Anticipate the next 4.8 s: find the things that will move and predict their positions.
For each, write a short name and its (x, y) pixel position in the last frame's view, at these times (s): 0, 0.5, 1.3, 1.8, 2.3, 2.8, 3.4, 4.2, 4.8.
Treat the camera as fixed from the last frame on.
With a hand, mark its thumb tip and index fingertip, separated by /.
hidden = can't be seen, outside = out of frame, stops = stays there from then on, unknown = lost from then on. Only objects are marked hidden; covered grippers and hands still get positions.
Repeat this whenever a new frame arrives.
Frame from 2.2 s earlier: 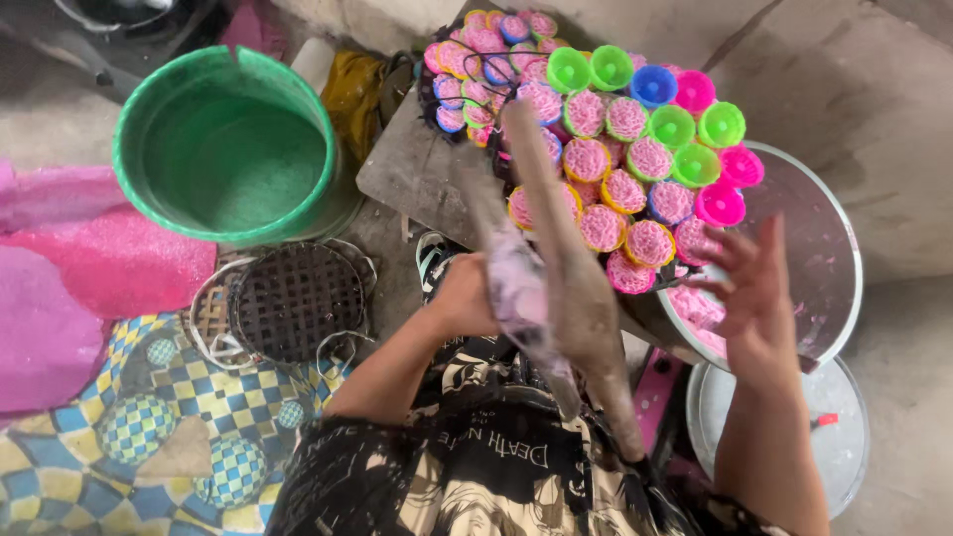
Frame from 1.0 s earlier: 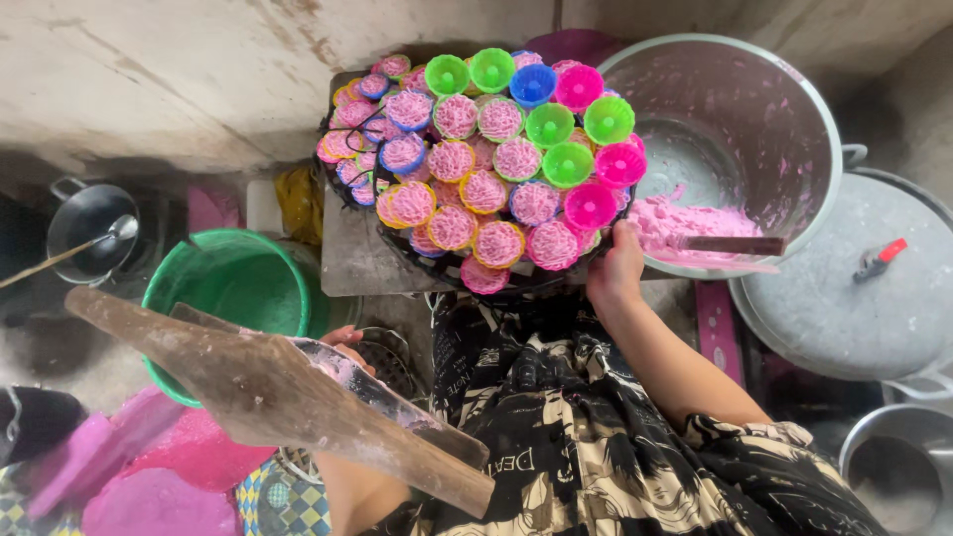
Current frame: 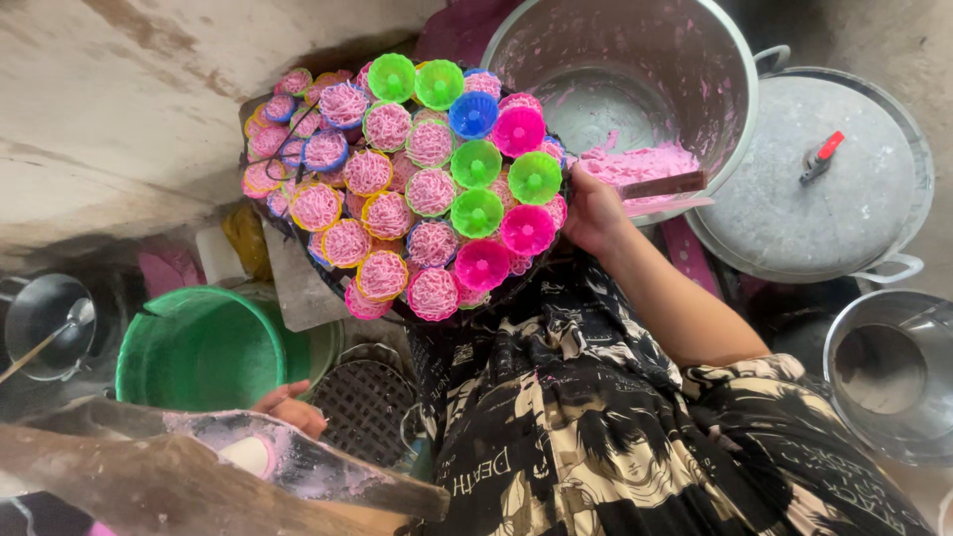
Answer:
wooden press handle with white plunger: (156, 488) (148, 472) (221, 479) (306, 444) (367, 377) (585, 163) (538, 144) (515, 149) (493, 173)
wooden press handle with metal barrel: (268, 454) (255, 454) (306, 439) (365, 403) (391, 318) (489, 237) (498, 217) (486, 201) (471, 217)
round black tray stacked with colorful molds: (424, 194) (422, 198) (432, 202) (448, 197) (431, 203) stops
left hand: (287, 432)/(284, 393) (286, 438)/(297, 393) (342, 398)/(330, 372) (375, 389)/(360, 373) (401, 349)/(381, 341) (430, 277)/(420, 159) (273, 83)/(325, 2) (240, 119)/(291, 82) (234, 138)/(285, 118)
right hand: (576, 163)/(550, 167) (559, 186)/(546, 182) (568, 153)/(554, 155) (600, 176)/(582, 167) (651, 205)/(639, 194) (673, 268)/(561, 253) (669, 172)/(602, 219) (640, 164)/(606, 174) (611, 197)/(587, 191)

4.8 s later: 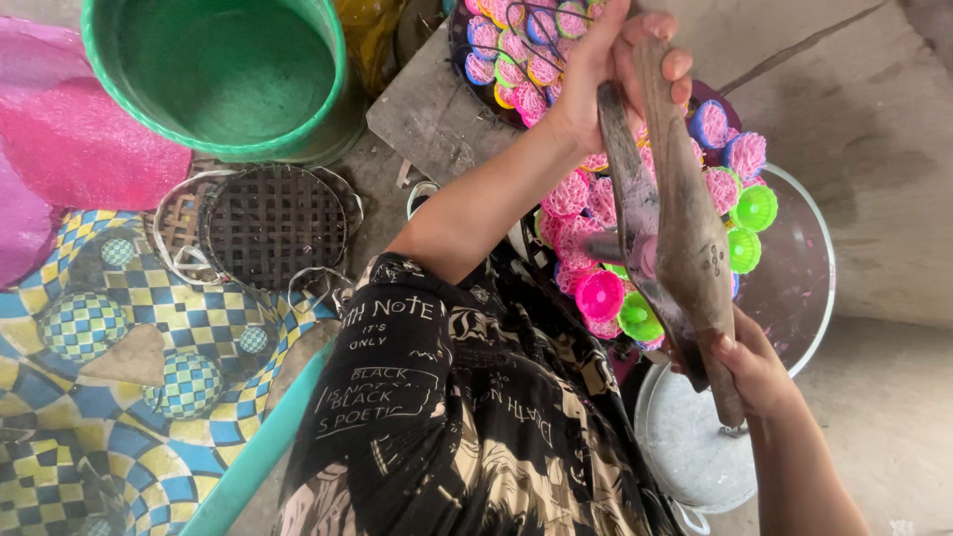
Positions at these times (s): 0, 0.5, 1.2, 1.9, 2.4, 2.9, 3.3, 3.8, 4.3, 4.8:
wooden press handle with white plunger: (695, 246) (783, 255) (714, 236) (703, 241) (726, 234) (814, 314) (791, 412) (721, 344) (640, 265) (541, 229)
wooden press handle with metal barrel: (637, 246) (711, 258) (664, 238) (656, 245) (680, 229) (754, 323) (734, 429) (642, 309) (473, 181) (392, 115)
long flat wooden spatula: (753, 372) (753, 372) (753, 372) (753, 372) (753, 372) (753, 372) (753, 372) (753, 372) (710, 357) (689, 349)
left hand: outside/(660, 35) outside/(807, 22) outside/(714, 10) (643, 5)/(708, 41) (683, 105)/(748, 105) (702, 339)/(710, 326) (719, 411)/(722, 399) (637, 335)/(670, 289) (507, 229)/(514, 190) (411, 179)/(429, 145)
right hand: (724, 344)/(680, 312) (821, 350)/(718, 323) (750, 305)/(714, 319) (738, 312)/(712, 325) (729, 322)/(692, 319) (793, 325)/(859, 311) (778, 379)/(830, 372) unknown

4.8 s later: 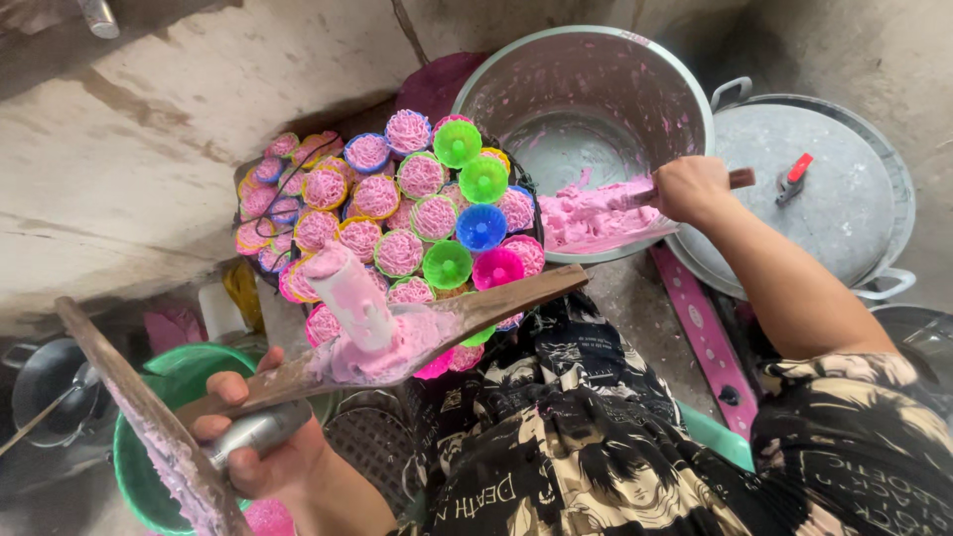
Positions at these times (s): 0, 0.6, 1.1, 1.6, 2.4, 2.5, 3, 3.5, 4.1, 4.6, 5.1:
wooden press handle with white plunger: (380, 339) (349, 349) (380, 369) (546, 316) (457, 336) (457, 338) (478, 335) (468, 352) hidden hidden (596, 246)
wooden press handle with metal barrel: (171, 454) (115, 458) (148, 471) (488, 323) (397, 306) (394, 309) (440, 332) (412, 324) (516, 284) (570, 225) (545, 185)
long flat wooden spatula: (663, 194) (617, 222) (666, 182) (634, 236) (520, 364) (533, 287) (484, 399) (516, 480) outside (660, 298) (654, 330)
left hand: (241, 453)/(223, 425) (195, 443)/(184, 414) (236, 486)/(217, 451) (499, 338)/(480, 292) (419, 320)/(385, 283) (411, 324)/(371, 279) (447, 346)/(425, 310) (427, 341)/(396, 300) (515, 296)/(503, 258) (562, 235)/(546, 202) (549, 215)/(530, 183)
right hand: (657, 199)/(664, 197) (601, 234)/(609, 223) (680, 199)/(691, 185) (690, 215)/(660, 197) (596, 259)/(593, 233) (601, 218)/(601, 181) (573, 297)/(545, 246) (616, 304)/(572, 293) (621, 325)/(575, 312) (709, 247)/(731, 219) (688, 263)/(711, 246)

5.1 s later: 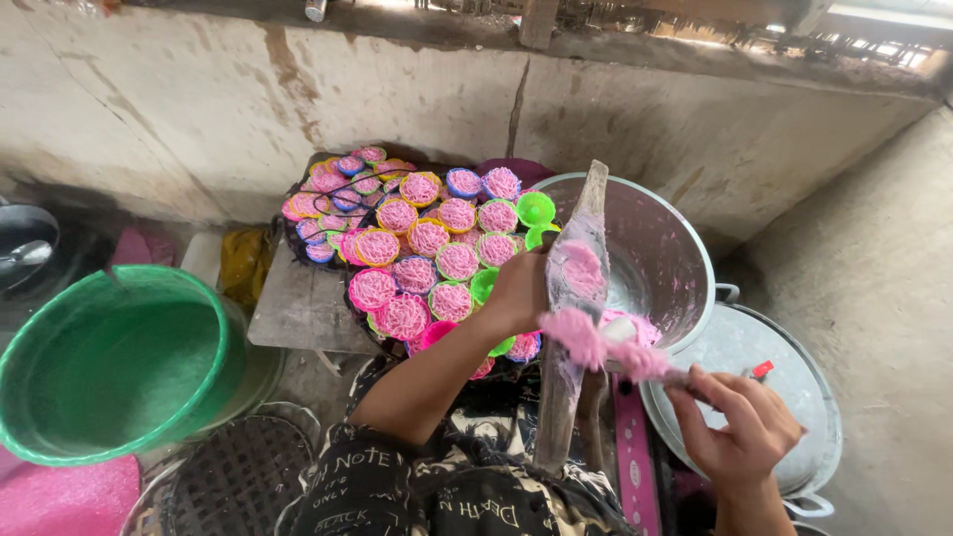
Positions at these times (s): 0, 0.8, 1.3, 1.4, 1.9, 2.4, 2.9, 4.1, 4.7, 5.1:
wooden press handle with white plunger: (599, 342) (542, 311) (555, 346) (560, 355) (582, 303) (528, 300) (665, 283) (593, 244) (590, 261) (617, 240)
wooden press handle with metal barrel: (578, 275) (399, 231) (371, 235) (399, 249) (451, 327) (491, 328) (538, 310) (554, 273) (548, 283) (574, 264)
long flat wooden spatula: (670, 375) (713, 309) (638, 304) stops
left hand: (572, 300)/(566, 269) (460, 252)/(453, 222) (451, 266)/(445, 222) (465, 283)/(467, 227) (456, 352)/(460, 313) (490, 342)/(484, 321) (464, 239)/(520, 130) (441, 133)/(478, 142) (438, 141)/(473, 157) (447, 97)/(508, 103)
right hand: (678, 376)/(702, 367) (713, 314)/(723, 314) (626, 340)/(554, 337) (616, 363)/(542, 352) (574, 370)/(608, 245) (524, 383)/(534, 280) (741, 378)/(597, 382) (670, 301)/(644, 326) (656, 322)/(636, 319) (725, 323)/(667, 358)

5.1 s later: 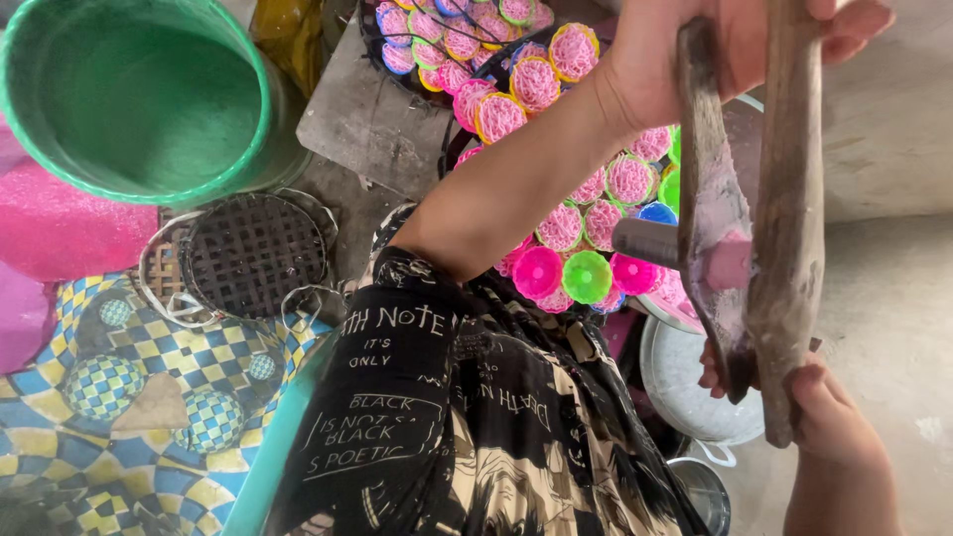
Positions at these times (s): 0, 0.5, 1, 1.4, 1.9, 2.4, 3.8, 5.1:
wooden press handle with white plunger: (782, 253) (665, 285) (651, 265) (622, 282) (614, 293) (640, 237) (787, 301) (625, 215)
wooden press handle with metal barrel: (712, 250) (611, 282) (600, 262) (577, 278) (571, 287) (599, 226) (523, 187) (434, 79)
long flat wooden spatula: (813, 344) (813, 344) (813, 344) (813, 344) (813, 344) (813, 344) hidden (716, 302)
left hand: outside/(792, 15) (537, 21)/(648, 25) (541, 13)/(632, 32) (520, 36)/(597, 68) (511, 42)/(578, 91) (548, 72)/(620, 62) (580, 244)/(596, 202) (447, 131)/(497, 64)
right hand: (816, 370)/(721, 353) (715, 351)/(667, 365) (698, 341)/(668, 347) (669, 360)/(644, 354) (650, 366)/(628, 353) (650, 322)/(623, 309) (864, 364)/(908, 356) (721, 304)/(715, 310)

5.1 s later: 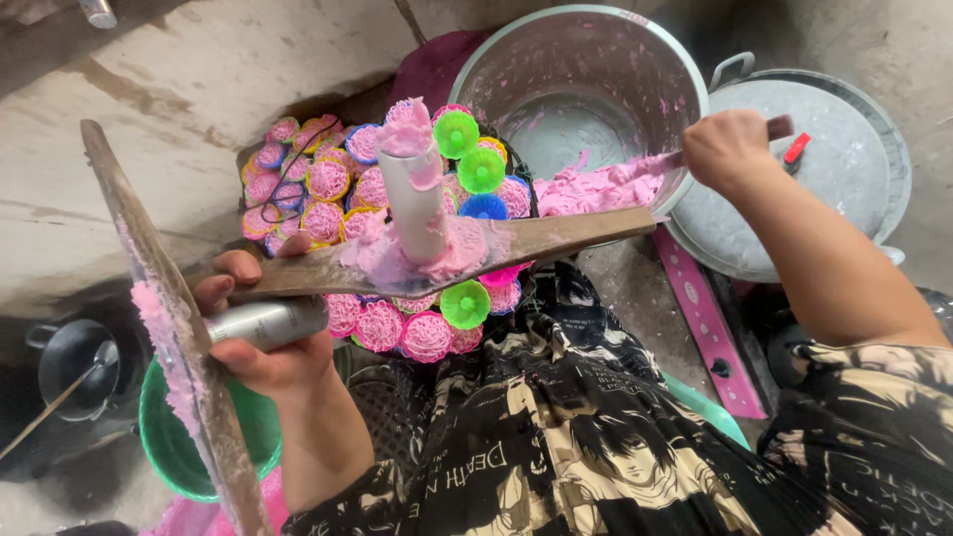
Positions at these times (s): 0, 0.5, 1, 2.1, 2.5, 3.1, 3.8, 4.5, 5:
wooden press handle with white plunger: (429, 246) (454, 246) (461, 265) (603, 226) (609, 219) (584, 232) (592, 236) (575, 243) (575, 241)
wooden press handle with metal barrel: (182, 342) (231, 328) (239, 344) (557, 187) (566, 184) (533, 173) (541, 174) (529, 174) (522, 167)
long flat wooden spatula: (688, 156) (627, 187) (644, 170) (712, 169) (749, 117) (740, 125) (745, 106) (744, 160) (659, 178)
left hand: (219, 356)/(226, 283) (280, 342)/(271, 269) (314, 348)/(296, 274) (538, 191)/(533, 176) (554, 191)/(545, 171) (533, 184)/(522, 171) (537, 184)/(529, 158) (527, 183)/(518, 167) (536, 179)/(516, 143)
right hand: (698, 151)/(703, 158) (614, 187)/(629, 183) (645, 177)/(662, 173) (701, 197)/(664, 176) (778, 152)/(786, 98) (738, 153)/(756, 130) (728, 148)/(735, 103) (691, 182)/(673, 170) (665, 201)/(669, 176)

